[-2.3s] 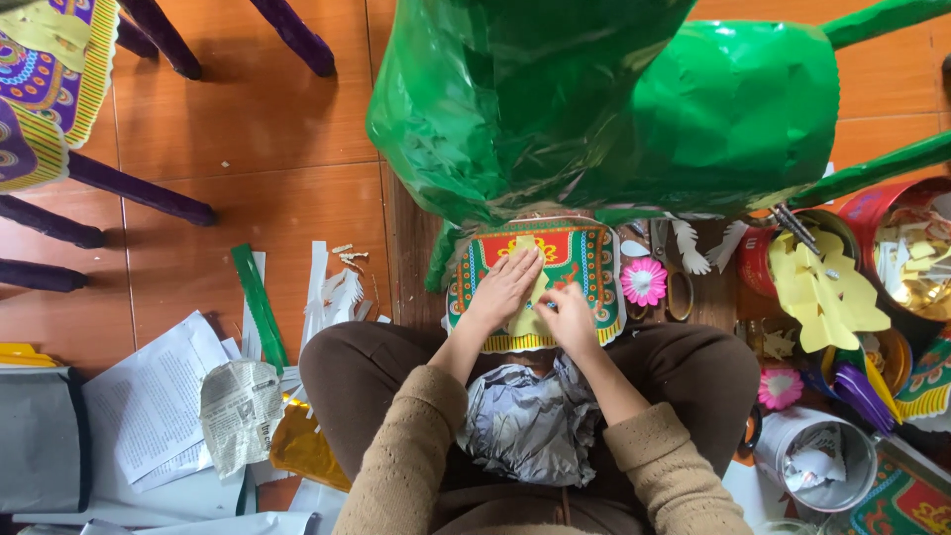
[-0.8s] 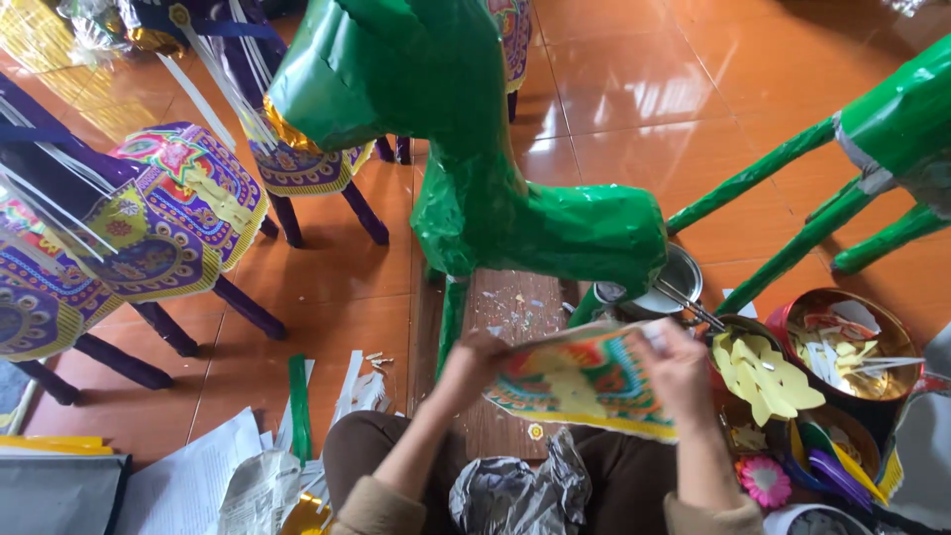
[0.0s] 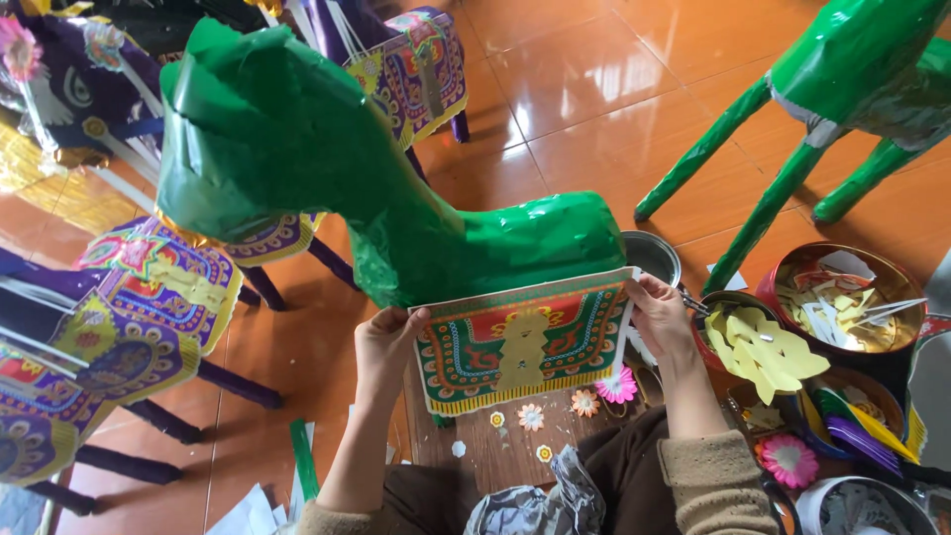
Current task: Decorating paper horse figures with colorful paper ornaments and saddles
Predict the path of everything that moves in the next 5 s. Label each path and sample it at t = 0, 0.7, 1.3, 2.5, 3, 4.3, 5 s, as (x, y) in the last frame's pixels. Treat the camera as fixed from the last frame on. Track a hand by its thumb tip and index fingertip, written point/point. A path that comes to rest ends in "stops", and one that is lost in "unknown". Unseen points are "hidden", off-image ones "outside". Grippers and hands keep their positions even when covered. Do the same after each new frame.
green and red patterned paper saddle: (523, 342) (521, 314) (525, 310) (544, 313) (538, 327) (538, 327) (494, 332)
left hand: (431, 310)/(424, 328) (432, 302)/(420, 323) (436, 291)/(418, 300) (554, 244)/(525, 224) (554, 246)/(526, 226) (555, 250)/(526, 228) (424, 326)/(400, 318)
right hand: (620, 278)/(623, 286) (613, 264)/(615, 272) (608, 264)/(613, 270) (615, 259)/(627, 256) (606, 278)/(602, 285) (632, 249)/(654, 236) (448, 348)/(420, 321)

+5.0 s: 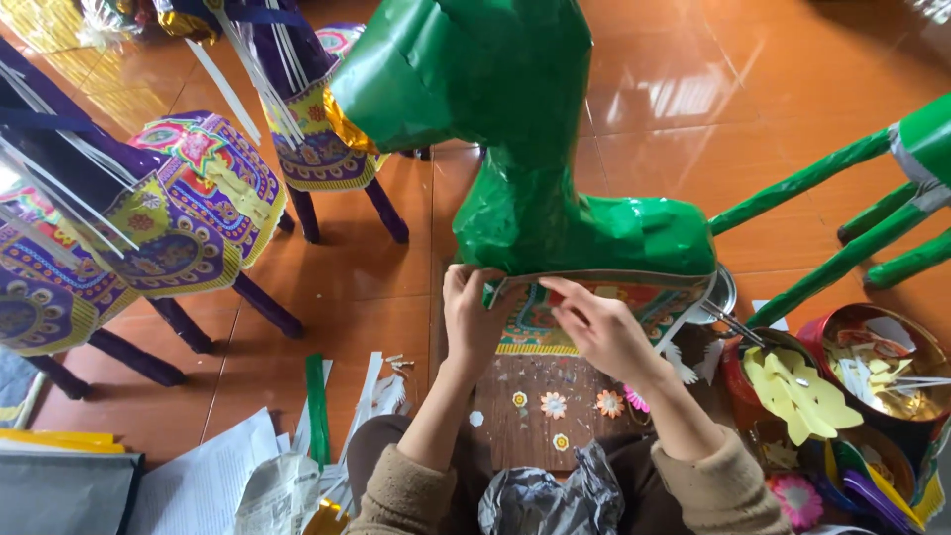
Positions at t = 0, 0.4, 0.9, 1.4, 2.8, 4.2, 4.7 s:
green and red patterned paper saddle: (572, 312) (592, 308) (581, 315) (581, 320) (587, 316) (595, 318) (594, 310)
left hand: (521, 289)/(500, 275) (520, 283)/(498, 285) (526, 279)/(464, 202) (520, 272)/(460, 196) (491, 268)/(437, 200) (503, 306)/(501, 308) (507, 311)/(503, 301)
right hand: (557, 316)/(539, 282) (524, 307)/(505, 282) (560, 278)/(591, 207) (549, 272)/(585, 203) (697, 338)/(706, 322) (661, 348)/(696, 313) (651, 353)/(675, 324)

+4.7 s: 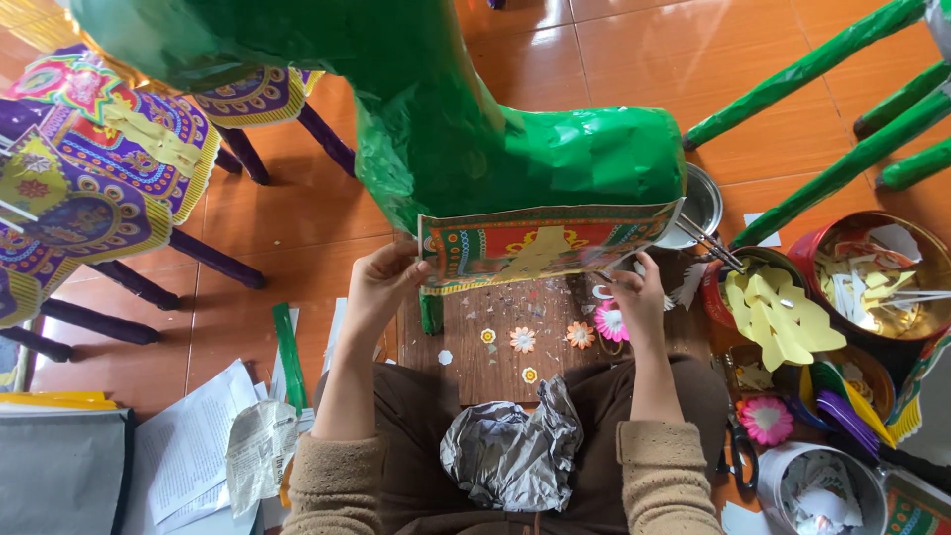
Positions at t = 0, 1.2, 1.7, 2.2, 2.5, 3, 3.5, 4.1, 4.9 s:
white paper strip tassel: hidden (362, 334) (314, 323) (369, 410) (345, 360) (307, 166) (298, 144) (305, 127) hidden
small colorful paper ornament: (825, 508) hidden hidden hidden hidden hidden hidden hidden outside
left hand: (430, 262)/(429, 250) (331, 319)/(333, 308) (290, 307)/(293, 269) (370, 405)/(370, 256) (277, 285)/(230, 174) (258, 63)/outside outside outside (631, 498)/(646, 479)
right hand: (612, 286)/(640, 252) (643, 299)/(648, 290) (548, 332)/(544, 316) (353, 414)/(331, 419) (294, 252)/(311, 253) outside/(215, 12) (234, 3)/outside outside outside

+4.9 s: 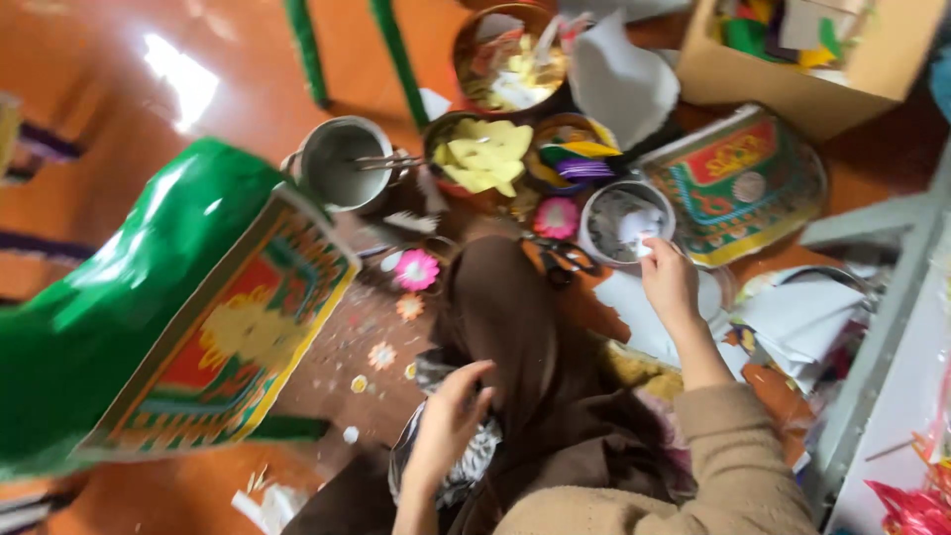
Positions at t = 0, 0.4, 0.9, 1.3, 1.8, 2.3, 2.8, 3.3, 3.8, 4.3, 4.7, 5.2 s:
small colorful paper ornament: (639, 232) (631, 223) (513, 298) (413, 364) (387, 369) (397, 390) (324, 411) outside outside outside outside outside
left hand: (491, 392)/(490, 367) (531, 355)/(535, 338) (520, 332)/(495, 295) (419, 376)/(407, 362) (397, 365)/(380, 344) (404, 391)/(402, 377) (316, 446)/(272, 442) outside outside unknown
right hand: (648, 259)/(643, 243) (651, 229)/(628, 208) (518, 299)/(523, 295) (427, 306)/(420, 304) (362, 196)/(366, 199) (349, 244)/(314, 226) (326, 368)/(328, 363) outside outside outside outside unknown

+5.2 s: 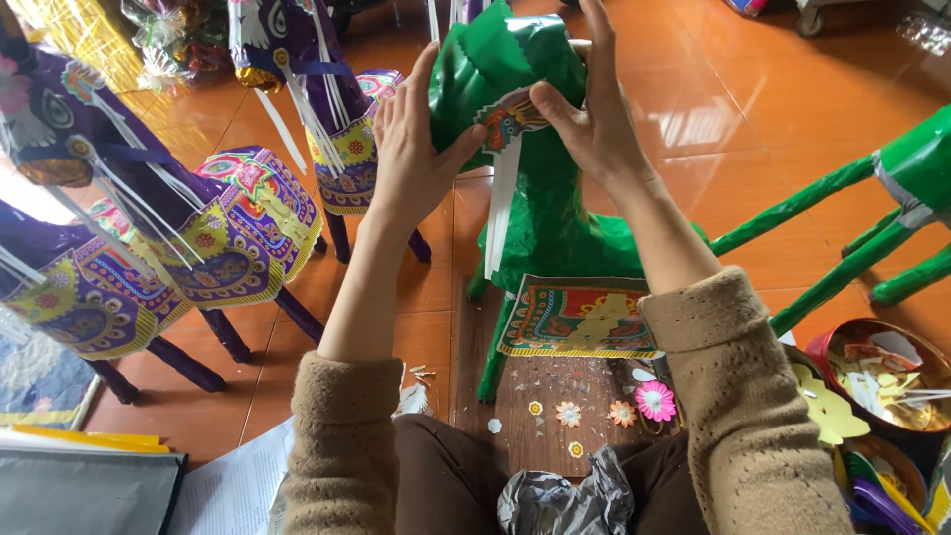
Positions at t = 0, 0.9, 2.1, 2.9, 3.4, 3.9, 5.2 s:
left hand: (484, 127)/(433, 50) (611, 385)/(634, 374) (797, 526)/(793, 527) unknown
right hand: (540, 91)/outside (774, 468)/(789, 451) outside outside outside outside (621, 483)/(623, 473)

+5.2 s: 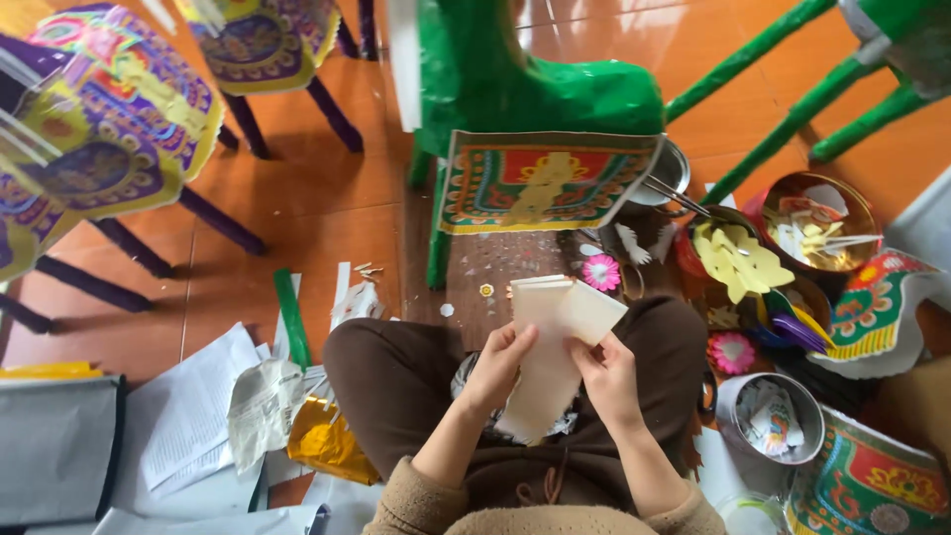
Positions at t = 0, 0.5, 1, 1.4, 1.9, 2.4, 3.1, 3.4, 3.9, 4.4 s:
yellow serrated paper strips with tan backs: (539, 357) (509, 348) (547, 363) (574, 354) (520, 369) (495, 363) (499, 383) (498, 422) (513, 453) (493, 458)
wide white paper strip: (590, 315) (759, 354) outside outside hidden hidden hidden hidden hidden hidden
left hand: (548, 321)/(552, 333) (500, 333)/(531, 346) (537, 340)/(568, 368) (577, 343)/(596, 357) (523, 400)/(533, 385) (438, 395)/(437, 393) (415, 410)/(430, 402) (403, 468)/(421, 460) (379, 483)/(405, 477) (527, 455)/(530, 464)
right hand: (564, 339)/(566, 331) (808, 362)/(818, 378) outside (701, 317)/(682, 316) (549, 338)/(543, 337) (576, 321)/(575, 317) (579, 360)/(577, 355) (594, 380)/(581, 371) (598, 397)/(578, 400) (556, 386)/(547, 408)

